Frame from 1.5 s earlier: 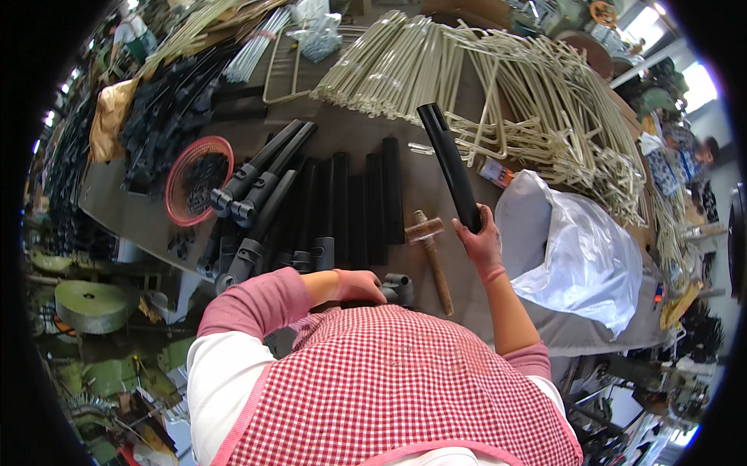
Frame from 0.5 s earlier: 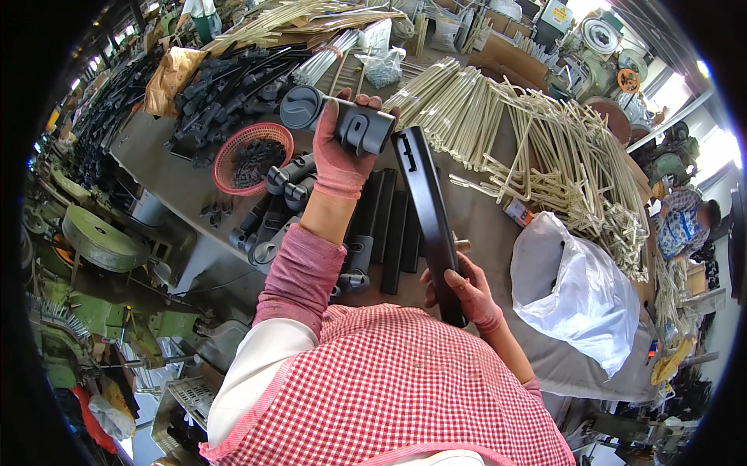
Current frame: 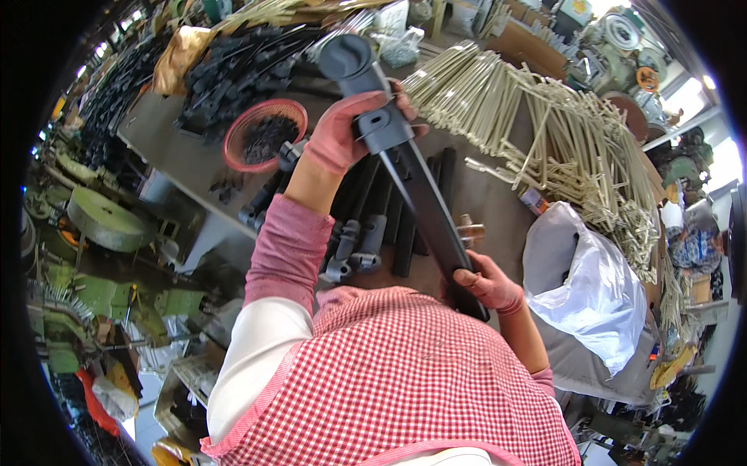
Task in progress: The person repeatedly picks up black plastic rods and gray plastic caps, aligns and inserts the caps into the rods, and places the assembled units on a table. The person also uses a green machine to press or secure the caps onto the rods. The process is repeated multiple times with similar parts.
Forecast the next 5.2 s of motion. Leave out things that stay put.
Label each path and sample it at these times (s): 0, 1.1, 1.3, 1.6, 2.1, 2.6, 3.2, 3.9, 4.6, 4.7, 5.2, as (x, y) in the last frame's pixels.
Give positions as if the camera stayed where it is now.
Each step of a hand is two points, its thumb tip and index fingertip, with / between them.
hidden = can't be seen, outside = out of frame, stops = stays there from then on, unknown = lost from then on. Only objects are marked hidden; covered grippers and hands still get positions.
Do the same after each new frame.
black slotted rod: (430, 216) (393, 255) (354, 187) (327, 177) (340, 172) hidden hidden hidden hidden hidden hidden
gray plastic cap: (364, 93) (302, 221) (278, 227) (288, 233) (284, 219) (284, 219) hidden hidden hidden hidden hidden
black slotted rod: (404, 242) (404, 242) (404, 242) (404, 242) (404, 242) (404, 242) (529, 247) (544, 316) (523, 247) (529, 249) (478, 259)
gray plastic cap: hidden hidden hidden hidden hidden hidden hidden (527, 264) (500, 102) (484, 102) (457, 130)
gray plastic cap: hidden hidden hidden hidden hidden hidden hidden (532, 228) (499, 196) (493, 190) (493, 190)
left hand: (374, 91)/(393, 83) (307, 210)/(323, 214) (276, 217)/(293, 215) (292, 218)/(313, 218) (372, 209)/(371, 194) (379, 196)/(383, 181) (488, 223)/(497, 221) (532, 264)/(526, 265) (491, 98)/(515, 108) (485, 96)/(501, 103) (476, 146)/(487, 154)
right hand: (459, 271)/(441, 265) (433, 235)/(426, 238) (491, 239)/(491, 239) (410, 253)/(411, 240) (386, 221)/(402, 199) (378, 206)/(391, 186) (522, 261)/(516, 244) (549, 332)/(537, 305) (511, 273)/(494, 255) (509, 271)/(494, 252) (466, 273)/(461, 273)

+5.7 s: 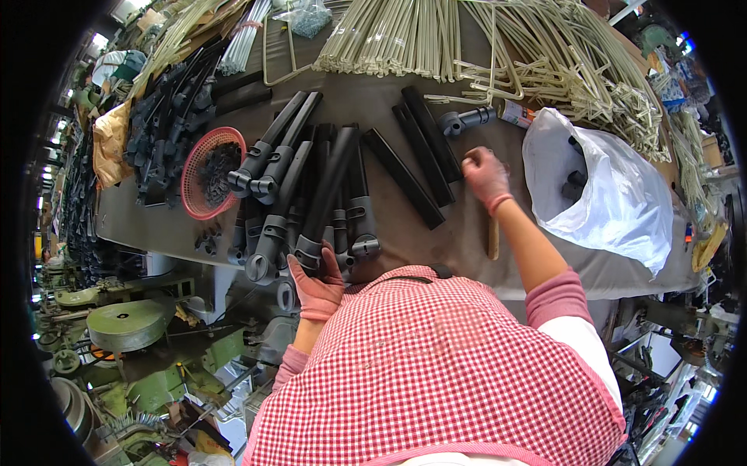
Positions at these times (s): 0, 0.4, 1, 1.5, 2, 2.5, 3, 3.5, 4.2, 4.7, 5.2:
black slotted rod: (403, 178) (403, 185) (408, 202) (434, 207) (431, 175) (425, 211) (297, 187) hidden hidden hidden hidden
gray plastic cap: hidden hidden hidden (436, 99) (283, 104) (333, 140) (284, 263) hidden hidden hidden hidden
black slotted rod: (423, 155) (423, 155) (423, 155) (423, 155) (423, 155) (423, 155) (423, 155) (423, 155) (423, 155) (407, 154) (404, 165)
gray plastic cap: (467, 120) (467, 120) (467, 120) (467, 120) (467, 120) (467, 120) (467, 120) (467, 120) (392, 182) (355, 215) (274, 145)
left hand: (290, 255)/(313, 243) (406, 189)/(422, 191) (546, 209)/(548, 191) (432, 118)/(457, 98) (286, 92)/(302, 70) (347, 149)/(372, 146) (273, 248)/(300, 231) (447, 148)/(440, 138) (388, 193)/(388, 183) (359, 228)/(346, 217) (274, 159)/(286, 136)
right hand: (458, 161)/(461, 158) (415, 235)/(424, 203) (434, 272)/(446, 256) (451, 247)/(462, 234) (443, 234)/(459, 213) (441, 243)/(444, 213) (474, 188)/(481, 168) (578, 188)/(587, 183) (485, 202)/(478, 182) (404, 203)/(413, 164) (416, 223)/(421, 210)

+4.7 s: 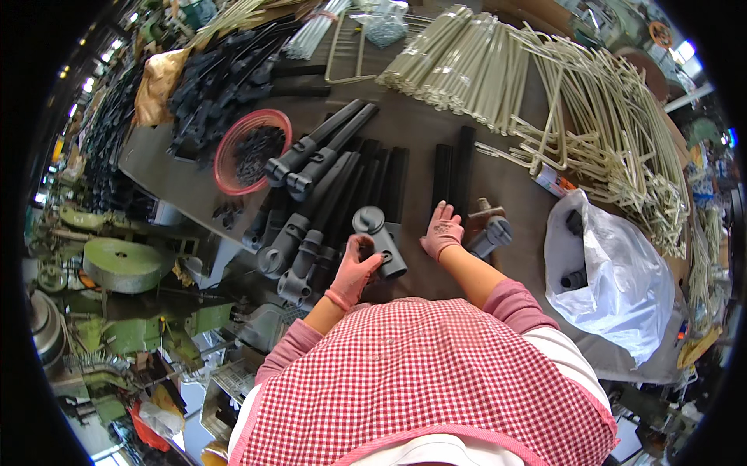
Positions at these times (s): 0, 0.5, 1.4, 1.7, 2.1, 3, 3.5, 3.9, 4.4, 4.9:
black slotted rod: (442, 192) (432, 215) (397, 271) (496, 217) (480, 215) (486, 283) (483, 275) (525, 214) (457, 259) (430, 268)
gray plastic cap: (379, 240) (328, 154) (301, 153) (389, 254) (416, 265) (444, 319) (445, 308) (446, 269) (347, 101) (353, 199)
wooden-handled mallet: (486, 214) (486, 214) (486, 214) (486, 214) (488, 240) (546, 271) (530, 266) (512, 243) stops
left hand: (379, 253)/(370, 238) (322, 168)/(339, 147) (322, 175)/(339, 157) (403, 275)/(424, 254) (420, 291)/(426, 273) (424, 326)/(427, 307) (428, 321)/(430, 300) (442, 299)/(457, 269) (356, 84)/(391, 81) (368, 210)/(389, 211)
right hand: (426, 238)/(445, 204) (435, 266)/(443, 255) (439, 308)/(443, 282) (448, 244)/(456, 237) (492, 265)/(503, 255) (542, 291)/(532, 302) (520, 287)/(516, 296) (499, 232)/(490, 226) (447, 290)/(457, 269) (439, 280)/(447, 255)

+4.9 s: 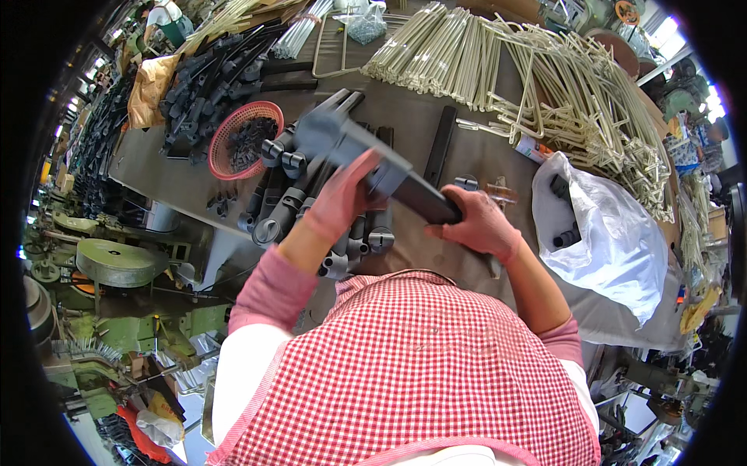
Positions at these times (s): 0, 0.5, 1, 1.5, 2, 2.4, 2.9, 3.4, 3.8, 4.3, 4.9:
black slotted rod: (426, 200) (355, 153) hidden hidden hidden hidden hidden hidden hidden hidden hidden
gray plastic cap: (350, 149) (337, 210) hidden hidden hidden hidden hidden hidden hidden hidden hidden
black slotted rod: (440, 147) (440, 147) (440, 142) (492, 167) (398, 165) (421, 156) (431, 212) (296, 253) (168, 291) (140, 295) (135, 306)
gray plastic cap: (466, 186) (463, 198) (389, 145) (363, 132) (312, 66) (282, 78) (346, 141) (293, 323) (226, 314) (185, 319) (183, 314)
small black plastic clip: hidden hidden hidden hidden hidden hidden hidden hidden hidden (223, 207) (178, 293)
left hand: (364, 159)/(382, 162) (336, 205)/(360, 206) (397, 151)/(405, 146) (374, 164)/(379, 134) (319, 76)/(331, 55) (282, 62)/(313, 52) (384, 155)/(394, 150) (278, 267)/(308, 255) (202, 296)/(205, 290) (161, 302)/(168, 295) (152, 297)/(159, 295)
right hand: (436, 227)/(440, 203) (455, 219)/(475, 206) (441, 162)/(431, 152) (462, 176)/(475, 162) (426, 208)/(432, 184) (434, 219)/(442, 195) (434, 238)/(438, 212) (313, 244)/(282, 242) (244, 206)/(244, 199) (226, 213)/(229, 211) (176, 299)/(178, 293)

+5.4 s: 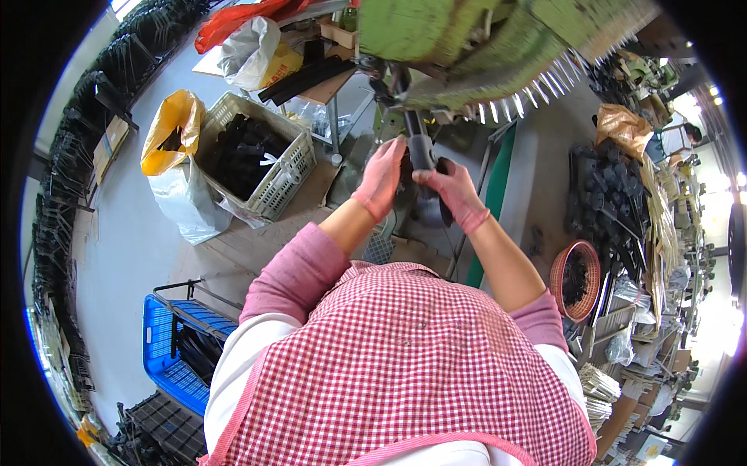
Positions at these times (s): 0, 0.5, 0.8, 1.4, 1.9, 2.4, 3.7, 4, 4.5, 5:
black slotted rod: (409, 111) (364, 62) (354, 71) (346, 84) (349, 97) (560, 206) hidden hidden hidden hidden
gray plastic cap: (425, 169) (407, 145) (398, 133) (390, 140) (375, 139) (525, 238) hidden hidden hidden hidden
black rod with gray cap: hidden hidden hidden hidden hidden hidden (515, 223) (501, 210) (493, 191) (485, 180)
left hand: (400, 139)/(409, 139) (381, 116)/(391, 120) (384, 103)/(383, 122) (367, 105)/(361, 115) (340, 87)/(343, 94) (295, 206)/(292, 214) (537, 194)/(535, 205) (515, 198)/(511, 206) (505, 183)/(497, 191) (496, 174)/(490, 184)
right hand: (417, 174)/(421, 166) (395, 131)/(398, 131) (385, 148)/(401, 136) (381, 157)/(404, 143) (368, 140)/(394, 130) (529, 220)/(525, 221) (521, 249)/(525, 249) (513, 250)/(519, 251) (515, 255)/(522, 256) (517, 259)/(524, 261)

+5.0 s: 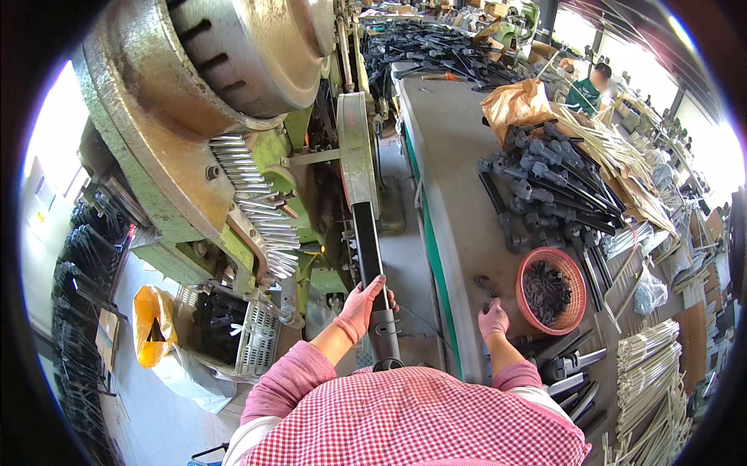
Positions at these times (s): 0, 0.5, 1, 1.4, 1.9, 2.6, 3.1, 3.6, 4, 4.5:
black rod with gray cap: (375, 285) (375, 287) (358, 307) (306, 298) (254, 275) (269, 272) stops
small black plastic clip: (487, 308) (437, 300) (382, 316) hidden hidden hidden hidden hidden hidden hidden
left hand: (382, 274)/(383, 285) (372, 258)/(384, 276) (342, 262)/(351, 273) (287, 280)/(295, 279) (264, 295)/(271, 286) stops
right hand: (482, 311)/(490, 307) (445, 304)/(440, 304) (378, 317)/(383, 312) (321, 332)/(329, 312) (268, 291)/(274, 287) (281, 276)/(286, 285) (279, 290)/(291, 287) (279, 288)/(290, 284) (282, 279)/(289, 289) (282, 280)/(289, 284)

